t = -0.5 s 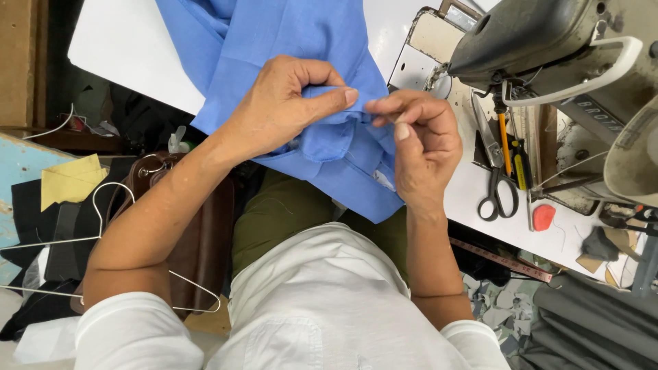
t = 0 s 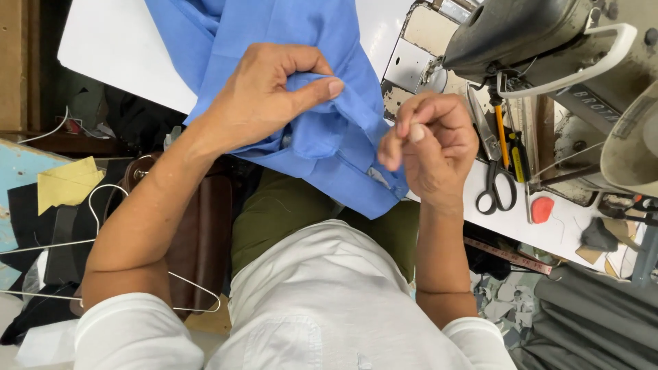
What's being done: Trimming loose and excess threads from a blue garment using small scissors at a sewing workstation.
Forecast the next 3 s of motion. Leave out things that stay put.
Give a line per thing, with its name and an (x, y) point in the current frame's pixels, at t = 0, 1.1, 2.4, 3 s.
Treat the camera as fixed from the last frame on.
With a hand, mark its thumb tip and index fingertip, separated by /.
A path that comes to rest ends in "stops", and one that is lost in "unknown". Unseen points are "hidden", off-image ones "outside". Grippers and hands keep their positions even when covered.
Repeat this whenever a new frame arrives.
blue garment: (298, 98) (297, 94) outside (269, 36)
left hand: (339, 86)/(328, 96) (294, 60)/(286, 53) outside (228, 82)/(228, 59)
right hand: (412, 123)/(416, 122) (393, 139)/(391, 131) (432, 13)/(456, 17) (346, 135)/(344, 111)

